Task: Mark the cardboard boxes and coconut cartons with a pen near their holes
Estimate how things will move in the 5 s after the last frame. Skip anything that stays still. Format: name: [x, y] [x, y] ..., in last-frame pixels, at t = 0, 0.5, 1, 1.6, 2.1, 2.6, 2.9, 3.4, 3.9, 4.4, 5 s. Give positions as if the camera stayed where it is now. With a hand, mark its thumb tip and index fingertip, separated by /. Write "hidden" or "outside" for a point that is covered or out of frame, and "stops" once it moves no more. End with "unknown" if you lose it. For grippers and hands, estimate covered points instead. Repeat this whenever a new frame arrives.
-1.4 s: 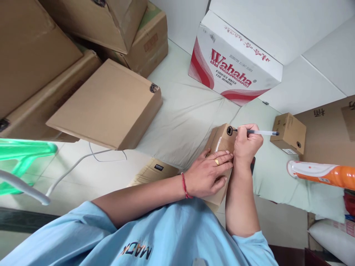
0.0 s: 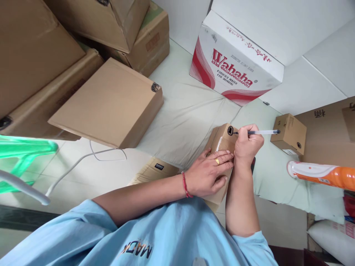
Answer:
black and clear pen: [257, 132] [254, 133] [254, 134] [252, 133] [249, 134] [247, 132] [247, 133] [247, 134] [250, 136] [260, 138] [251, 163]
right hand: [243, 131]/[240, 135] [242, 132]/[240, 137] [242, 131]/[240, 137] [244, 131]/[240, 135] [238, 131]/[235, 134] [237, 130]/[234, 133] [239, 131]/[236, 135] [239, 131]/[236, 136] [238, 130]/[236, 133] [246, 128]/[244, 128] [236, 164]/[239, 153]

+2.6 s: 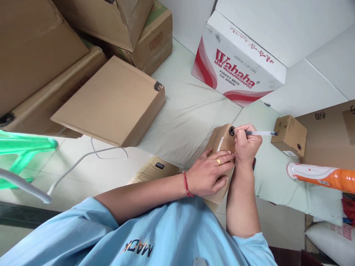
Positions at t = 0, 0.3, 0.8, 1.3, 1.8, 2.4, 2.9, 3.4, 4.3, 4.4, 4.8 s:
black and clear pen: [256, 133] [256, 134] [256, 135] [258, 137] [267, 138] [253, 164] [262, 177] stops
black smartphone: [254, 164] [254, 164] [254, 164] [254, 164] [254, 164] [254, 164] [254, 173] [252, 175] [288, 183] [290, 184] [271, 177]
left hand: [226, 177]/[235, 166] [226, 177]/[236, 166] [226, 178]/[235, 166] [226, 177]/[235, 166] [226, 177]/[235, 166] [226, 177]/[233, 165] [225, 176]/[231, 163] [225, 175]/[231, 163] [223, 176]/[233, 165] [224, 176]/[234, 165] [220, 173]/[229, 160]
right hand: [238, 130]/[235, 133] [240, 131]/[237, 136] [240, 131]/[237, 136] [239, 130]/[237, 133] [247, 129]/[245, 129] [236, 164]/[239, 153] [235, 171]/[252, 172] [236, 169]/[249, 172] [226, 156]/[242, 153] [225, 156]/[241, 153] [244, 165]/[256, 167]

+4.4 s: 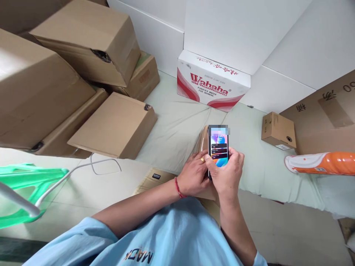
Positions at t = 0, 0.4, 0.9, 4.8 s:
taped cardboard box with corner hole: [205, 161] [203, 162] [183, 159] [91, 118]
black smartphone: [219, 150] [241, 161] [249, 170] hidden
left hand: [213, 174]/[221, 162] [208, 171]/[214, 158] [166, 164]/[160, 161] [182, 156]/[184, 158]
right hand: [207, 153]/[224, 150] [233, 162]/[246, 162] [241, 169]/[253, 171] unknown

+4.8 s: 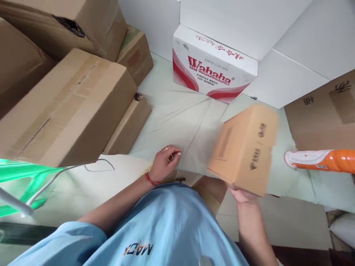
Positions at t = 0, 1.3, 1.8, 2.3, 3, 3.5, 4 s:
small printed cardboard box with hole: hidden hidden [235, 212] [202, 163] [184, 161] [185, 159] [201, 176]
left hand: [179, 152]/[181, 154] [195, 181]/[196, 164] [202, 201]/[204, 185] [188, 164]/[188, 154] [176, 157]/[170, 148] [172, 153]/[183, 156] unknown

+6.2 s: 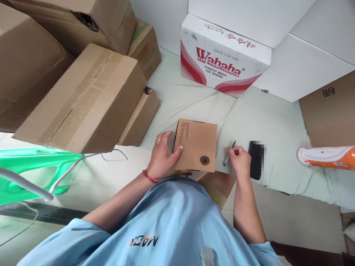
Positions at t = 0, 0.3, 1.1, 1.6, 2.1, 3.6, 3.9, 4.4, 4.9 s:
black and clear pen: [230, 153] [239, 165] [227, 165] [221, 168] [220, 167] [221, 166] [221, 166] [225, 166] [226, 167]
left hand: [185, 147]/[176, 134] [197, 164]/[197, 154] [199, 156]/[203, 151] stops
right hand: [230, 147]/[231, 153] [241, 158]/[244, 154] [213, 159]/[212, 159] [208, 161]/[207, 161] [208, 160]/[207, 160] [209, 160]/[207, 159] [209, 160]/[207, 160] [213, 159]/[212, 160] [215, 161]/[215, 162]

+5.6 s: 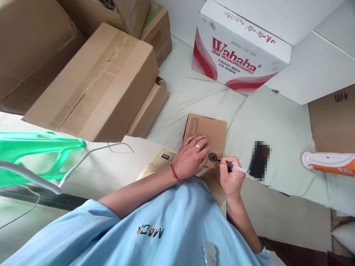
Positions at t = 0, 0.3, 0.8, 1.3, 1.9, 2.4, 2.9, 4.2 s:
right hand: [223, 160]/[221, 162] [221, 161]/[219, 163] [217, 161]/[215, 162] [216, 159]/[214, 160] [215, 158]/[213, 158] [214, 160]/[213, 160] [217, 161]/[214, 163] [216, 161]/[214, 163]

